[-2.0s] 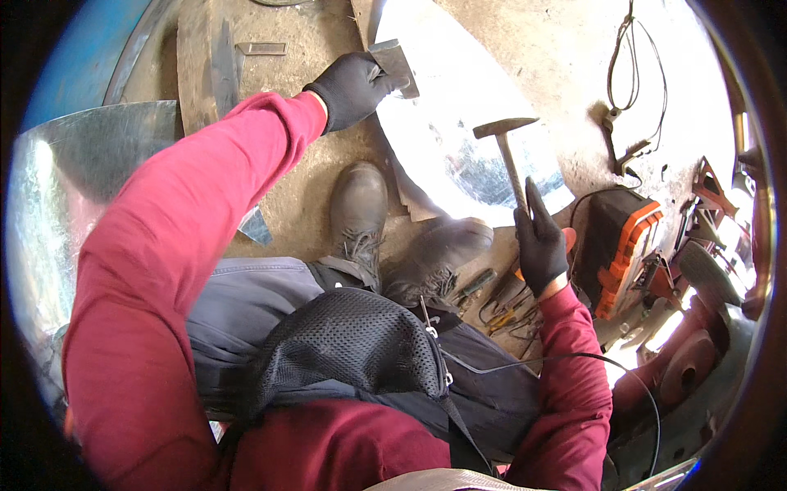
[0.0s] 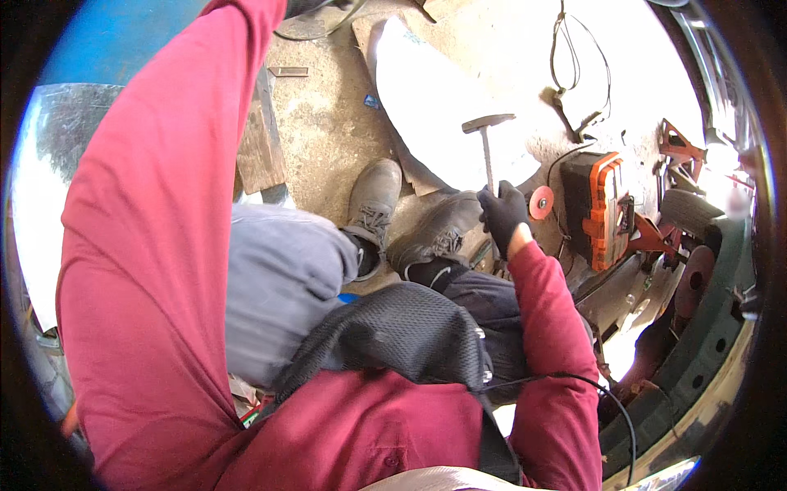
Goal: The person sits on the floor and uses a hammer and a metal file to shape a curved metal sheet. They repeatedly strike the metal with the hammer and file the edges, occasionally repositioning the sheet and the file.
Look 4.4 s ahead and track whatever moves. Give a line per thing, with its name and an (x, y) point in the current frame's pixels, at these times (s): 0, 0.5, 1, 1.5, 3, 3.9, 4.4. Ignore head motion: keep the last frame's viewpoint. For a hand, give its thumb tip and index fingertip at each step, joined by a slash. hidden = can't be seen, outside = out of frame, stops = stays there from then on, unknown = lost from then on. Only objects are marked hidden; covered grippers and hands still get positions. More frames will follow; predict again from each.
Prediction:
metal-handled hammer: (488, 166) (490, 177) (487, 187) (506, 163) (470, 195) (525, 172) (486, 167)
flat steel file / chisel bar: hidden (349, 43) (369, 60) (389, 32) hidden (346, 71) (416, 56)
fan-shaped shiny metal sheet: (440, 108) (440, 108) (445, 117) (453, 101) (438, 123) (501, 120) (498, 115)
wide brown wooden board: (403, 166) (403, 166) (403, 166) (403, 166) (393, 90) (437, 101) (440, 98)
left hand: outside (354, 60)/(341, 56) (374, 76)/(363, 74) (392, 41)/(383, 22) (366, 29)/(352, 21) (360, 83)/(346, 82) (423, 69)/(415, 54)
right hand: (481, 193)/(485, 196) (471, 191)/(475, 197) (464, 199)/(465, 199) (488, 177)/(492, 176) (447, 186)/(446, 200) (501, 168)/(505, 175) (458, 166)/(464, 164)

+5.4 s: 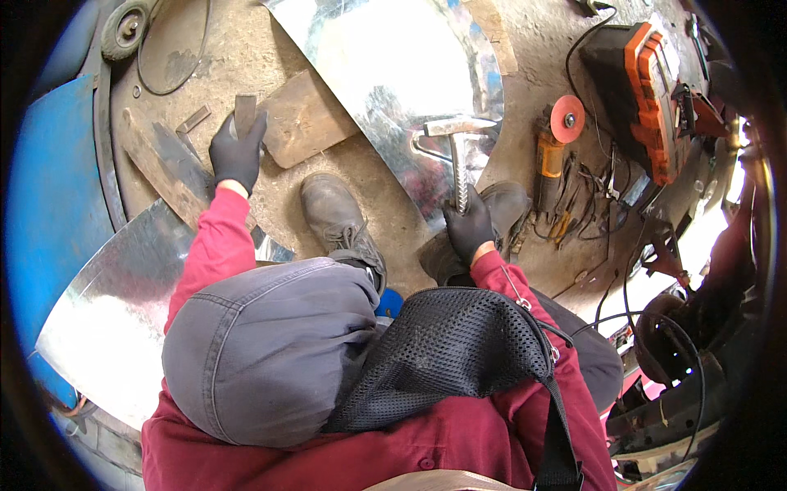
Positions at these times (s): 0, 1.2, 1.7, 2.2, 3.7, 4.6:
metal-handled hammer: (459, 172) (483, 120) (526, 171) (529, 169) (527, 162) (461, 92)
flat steel file / chisel bar: (245, 114) (224, 121) (318, 48) (316, 62) (365, 51) (388, 55)
fan-shaped shiny metal sheet: (400, 68) (344, 50) stops
left hand: (264, 116)/(256, 116) (245, 123)/(241, 126) (329, 44)/(338, 33) (344, 68)/(344, 69) (380, 64)/(359, 75) (390, 70)/(379, 66)
right hand: (447, 202)/(452, 195) (468, 154)/(477, 145) (531, 206)/(537, 181) (541, 206)/(542, 177) (541, 196)/(542, 169) (492, 163)/(491, 101)

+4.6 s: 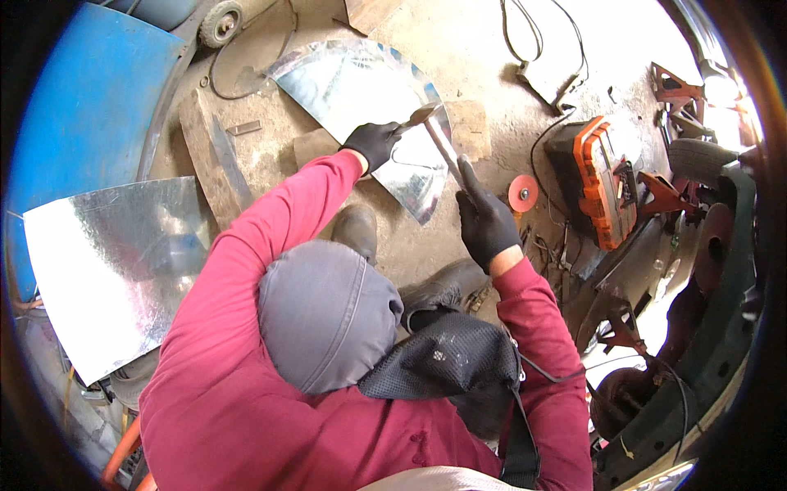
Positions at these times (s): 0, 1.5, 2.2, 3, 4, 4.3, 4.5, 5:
metal-handled hammer: (448, 152) (488, 160) (501, 122) (462, 147) (535, 111) (470, 147) (496, 138) (478, 149)
flat steel file / chisel bar: (403, 126) (380, 120) (391, 125) (418, 129) (408, 125) (427, 123) (411, 125) (429, 124)
left hand: (403, 137)/(395, 133) (392, 134)/(382, 136) (403, 139)/(398, 138) (417, 134)/(415, 132) (413, 132)/(404, 136) (426, 129)/(411, 134) (417, 134)/(406, 137) (422, 130)/(412, 131)
right hand: (460, 201)/(464, 159) (495, 198)/(503, 166) (507, 172)/(522, 130) (479, 195)/(475, 159) (530, 172)/(548, 130) (484, 195)/(486, 157) (499, 188)/(512, 152) (488, 201)/(492, 167)

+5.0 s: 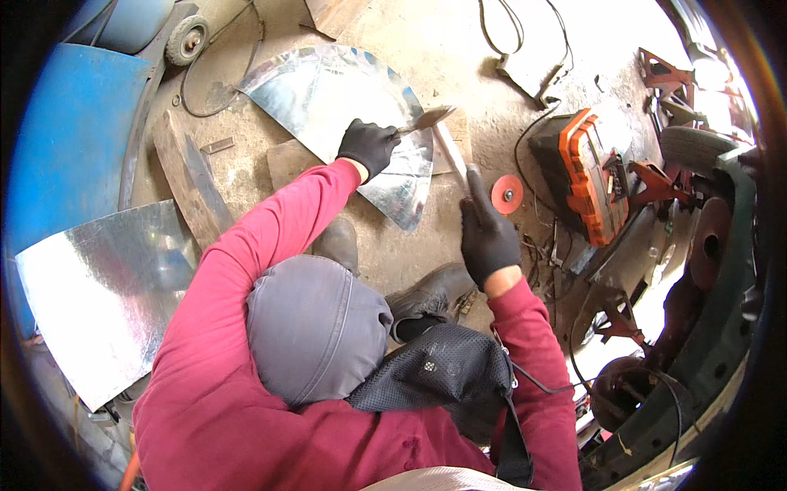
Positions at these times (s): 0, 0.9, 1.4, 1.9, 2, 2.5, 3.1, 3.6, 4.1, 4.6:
metal-handled hammer: (454, 157) (480, 140) (477, 149) (460, 148) (477, 140) (469, 221) (452, 209) (449, 219) (449, 219) (455, 226)
flat steel file / chisel bar: (405, 130) (385, 131) (396, 130) (405, 130) (397, 127) (322, 110) (294, 135) (312, 133) (335, 112) (350, 109)
fan-shaped shiny metal sheet: (353, 113) (353, 113) (353, 113) (353, 113) (353, 113) (353, 113) (353, 113) (359, 128) stops
left hand: (398, 138)/(388, 138) (395, 138)/(388, 141) (404, 139)/(389, 144) (408, 138)/(396, 143) (406, 136)/(395, 139) (343, 120)/(334, 129) (318, 136)/(317, 136) (333, 141)/(330, 143) (352, 129)/(336, 142) (358, 126)/(342, 132)
right hand: (466, 213)/(470, 176) (485, 199)/(500, 157) (481, 206)/(491, 168) (470, 207)/(477, 167) (476, 200)/(493, 159) (460, 253)/(466, 260) (433, 224)/(444, 216) (400, 233)/(400, 247) (409, 218)/(409, 227) (440, 249)/(460, 234)

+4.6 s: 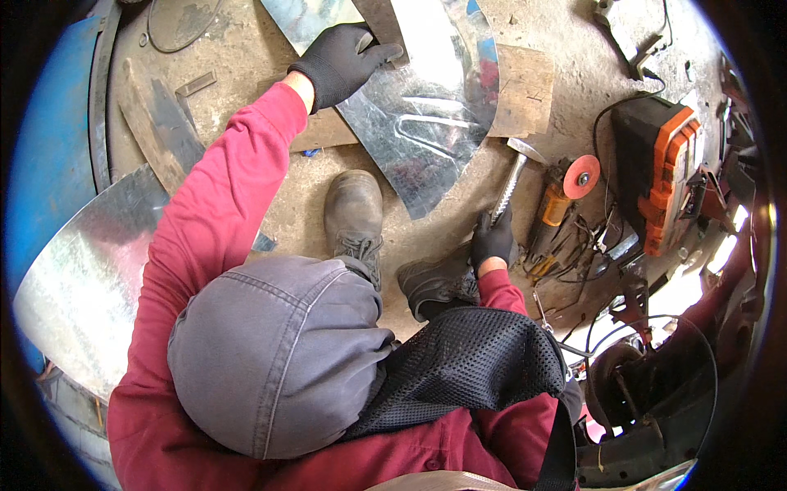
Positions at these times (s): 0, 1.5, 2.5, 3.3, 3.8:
metal-handled hammer: (507, 193) (496, 187) (496, 186) (547, 180) (689, 313)
flat steel file / chisel bar: (382, 25) (383, 21) (389, 26) (419, 52) (431, 52)
left hand: (394, 50)/(369, 57) (393, 50)/(374, 53) (404, 56)/(378, 60) (417, 67)/(407, 59) (426, 64)/(418, 59)
right hand: (483, 214)/(508, 199) (468, 208)/(504, 200) (471, 208)/(504, 198) (518, 226)/(557, 173) (549, 243)/(629, 206)

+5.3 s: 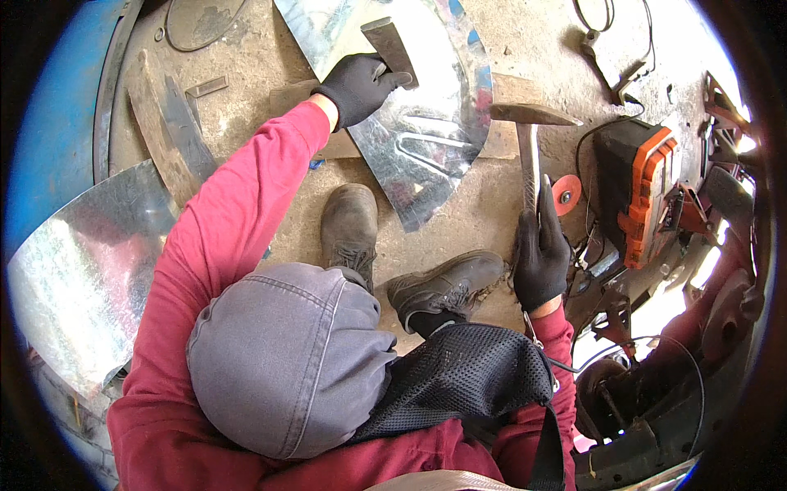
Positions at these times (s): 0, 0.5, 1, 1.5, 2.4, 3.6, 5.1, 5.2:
metal-handled hammer: (530, 169) (720, 190) (607, 128) (566, 133) (578, 146) (533, 137) (730, 254) (533, 149)
flat steel file / chisel bar: (391, 50) (440, 71) (420, 67) (415, 62) (424, 62) (459, 79) (468, 76) (472, 83)
left hand: (409, 79)/(380, 88) (426, 87)/(421, 77) (423, 84)/(407, 87) (423, 80)/(412, 82) (431, 84)/(416, 87) (449, 89)/(442, 82) (461, 85)/(448, 82) (464, 93)/(452, 88)
right hand: (524, 217)/(544, 182) (631, 224)/(679, 185) (589, 207)/(622, 154) (557, 206)/(591, 156) (570, 214)/(602, 170) (531, 205)/(555, 157) (625, 241)/(672, 202) (534, 207)/(559, 164)

